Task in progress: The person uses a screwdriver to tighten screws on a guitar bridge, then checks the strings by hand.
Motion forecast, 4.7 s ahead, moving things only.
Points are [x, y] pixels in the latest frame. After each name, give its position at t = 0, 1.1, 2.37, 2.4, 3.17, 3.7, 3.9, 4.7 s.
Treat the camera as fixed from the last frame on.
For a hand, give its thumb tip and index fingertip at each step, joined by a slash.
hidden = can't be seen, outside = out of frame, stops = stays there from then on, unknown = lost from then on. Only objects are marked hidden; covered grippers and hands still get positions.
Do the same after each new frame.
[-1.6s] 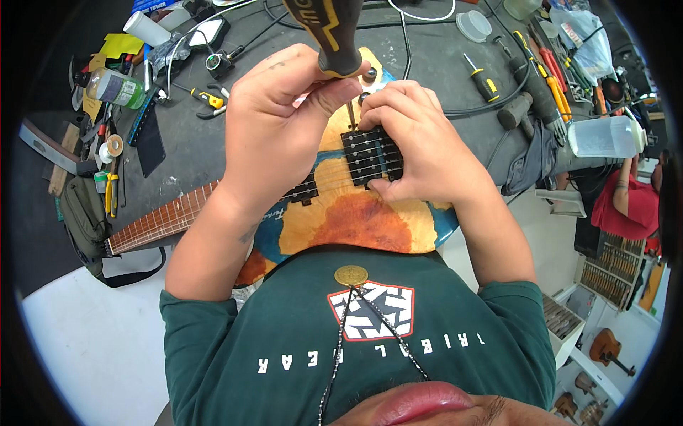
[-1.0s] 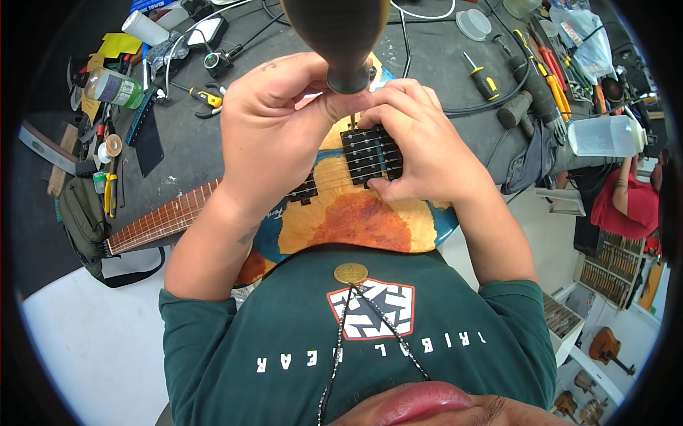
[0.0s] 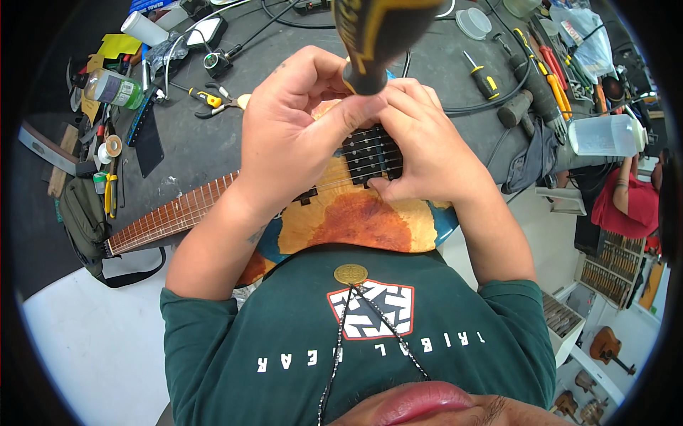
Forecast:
long black and yellow screwdriver: [371, 51] [343, 42] [359, 44] [356, 44] [366, 45] [355, 46] [356, 47] [283, 61]
blue, yellow and orange electric guitar: [319, 190] [316, 191] [315, 190] [315, 190] [315, 190] [314, 190] [315, 191] [305, 178]
left hand: [363, 92]/[369, 78] [358, 83]/[362, 55] [361, 95]/[361, 62] [361, 94]/[360, 62] [358, 91]/[359, 55] [359, 96]/[361, 66] [360, 98]/[362, 67] [271, 35]/[275, 9]
right hand: [381, 174]/[371, 125] [380, 174]/[372, 126] [380, 174]/[371, 126] [380, 174]/[372, 126] [381, 174]/[372, 127] [383, 174]/[371, 126] [381, 173]/[371, 124] [398, 140]/[391, 104]

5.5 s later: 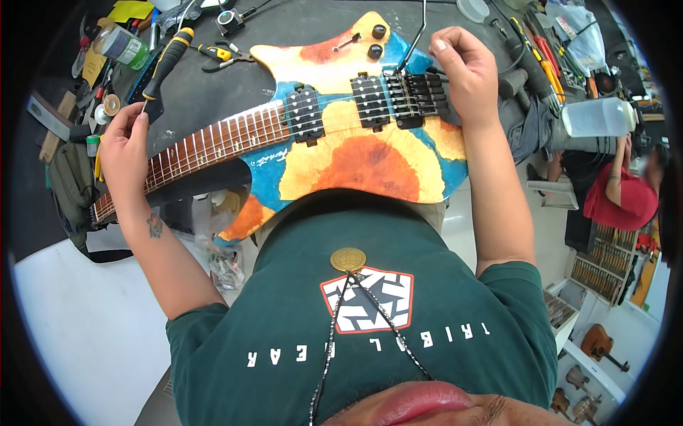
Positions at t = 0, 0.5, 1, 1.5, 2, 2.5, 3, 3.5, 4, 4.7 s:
long black and yellow screwdriver: [164, 66] [183, 65] [181, 77] [173, 93] stops
left hand: [142, 111]/[143, 104] [156, 103]/[158, 96] [159, 110]/[155, 103] [149, 172]/[134, 162] [199, 170]/[169, 152] [198, 172]/[163, 157] [201, 170]/[169, 152] stops
right hand: [432, 44]/[432, 48] [397, 54]/[410, 57] [346, 108]/[353, 92] [331, 113]/[343, 90] [317, 107]/[322, 87] [325, 95]/[326, 87] [322, 90]/[325, 77] [323, 99]/[340, 77] [326, 95]/[351, 79] [322, 97]/[344, 78]

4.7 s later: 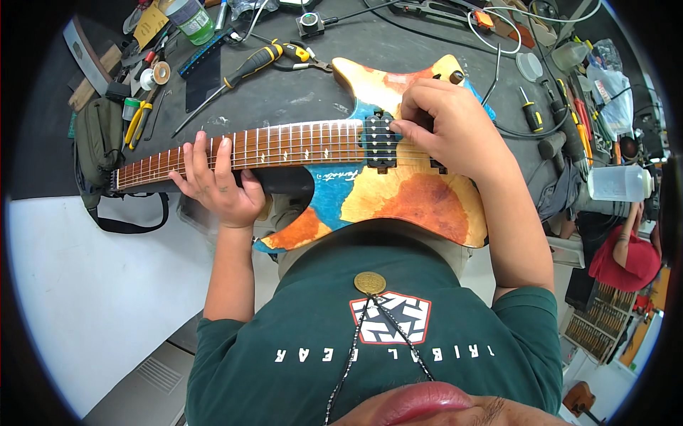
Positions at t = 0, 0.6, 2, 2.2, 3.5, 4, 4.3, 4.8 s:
left hand: [244, 168]/[225, 136] [244, 168]/[225, 136] [246, 168]/[228, 136] [245, 168]/[228, 136] [251, 171]/[233, 139] [247, 171]/[228, 138] [247, 171]/[229, 139] [248, 169]/[212, 148]
right hand: [397, 127]/[420, 114] [452, 94]/[449, 83] [490, 127]/[493, 120] [492, 124]/[496, 118] [404, 93]/[410, 83] [409, 132]/[422, 126] [412, 139]/[426, 129] [416, 151]/[424, 140]

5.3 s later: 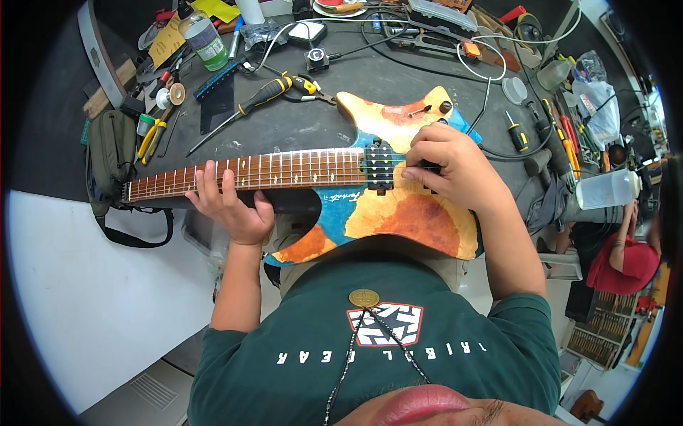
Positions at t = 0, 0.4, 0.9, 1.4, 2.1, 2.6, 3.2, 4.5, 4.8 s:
left hand: [257, 191]/[229, 168] [256, 190]/[242, 163] [256, 190]/[243, 163] [257, 189]/[242, 163] [257, 192]/[226, 168] [256, 192]/[227, 167] [257, 190]/[238, 159] [255, 190]/[231, 161] [255, 190]/[231, 161]

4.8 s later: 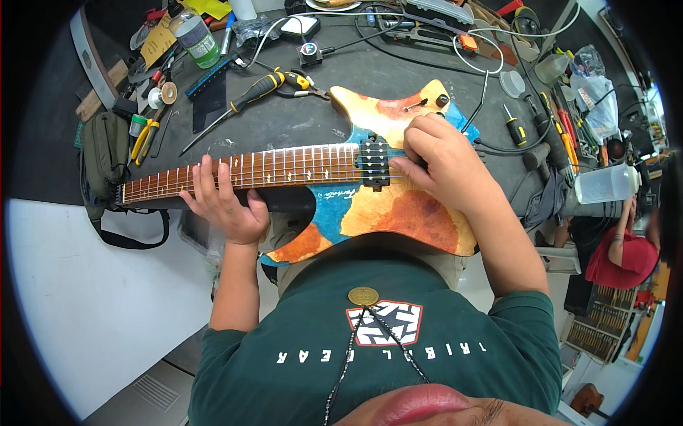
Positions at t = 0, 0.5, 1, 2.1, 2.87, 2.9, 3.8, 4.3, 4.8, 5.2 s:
right hand: [398, 163]/[422, 156] [401, 162]/[416, 148] [401, 165]/[424, 158] [494, 156]/[489, 155] [482, 154]/[480, 164] [482, 154]/[479, 164] [483, 157]/[476, 163] [483, 151]/[477, 163] [486, 150]/[479, 156] [486, 150]/[481, 154]

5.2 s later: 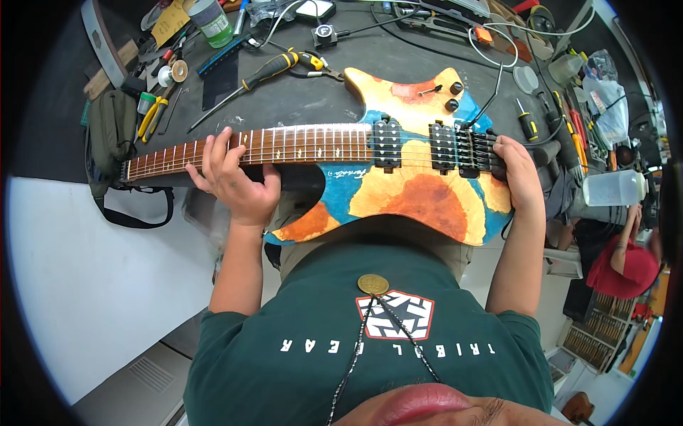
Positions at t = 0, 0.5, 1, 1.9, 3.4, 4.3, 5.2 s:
right hand: [498, 142]/[492, 145] [498, 143]/[490, 138] [498, 146]/[490, 142] [499, 144]/[492, 138] [494, 140]/[487, 143] [496, 141]/[489, 144] [498, 153]/[499, 157]

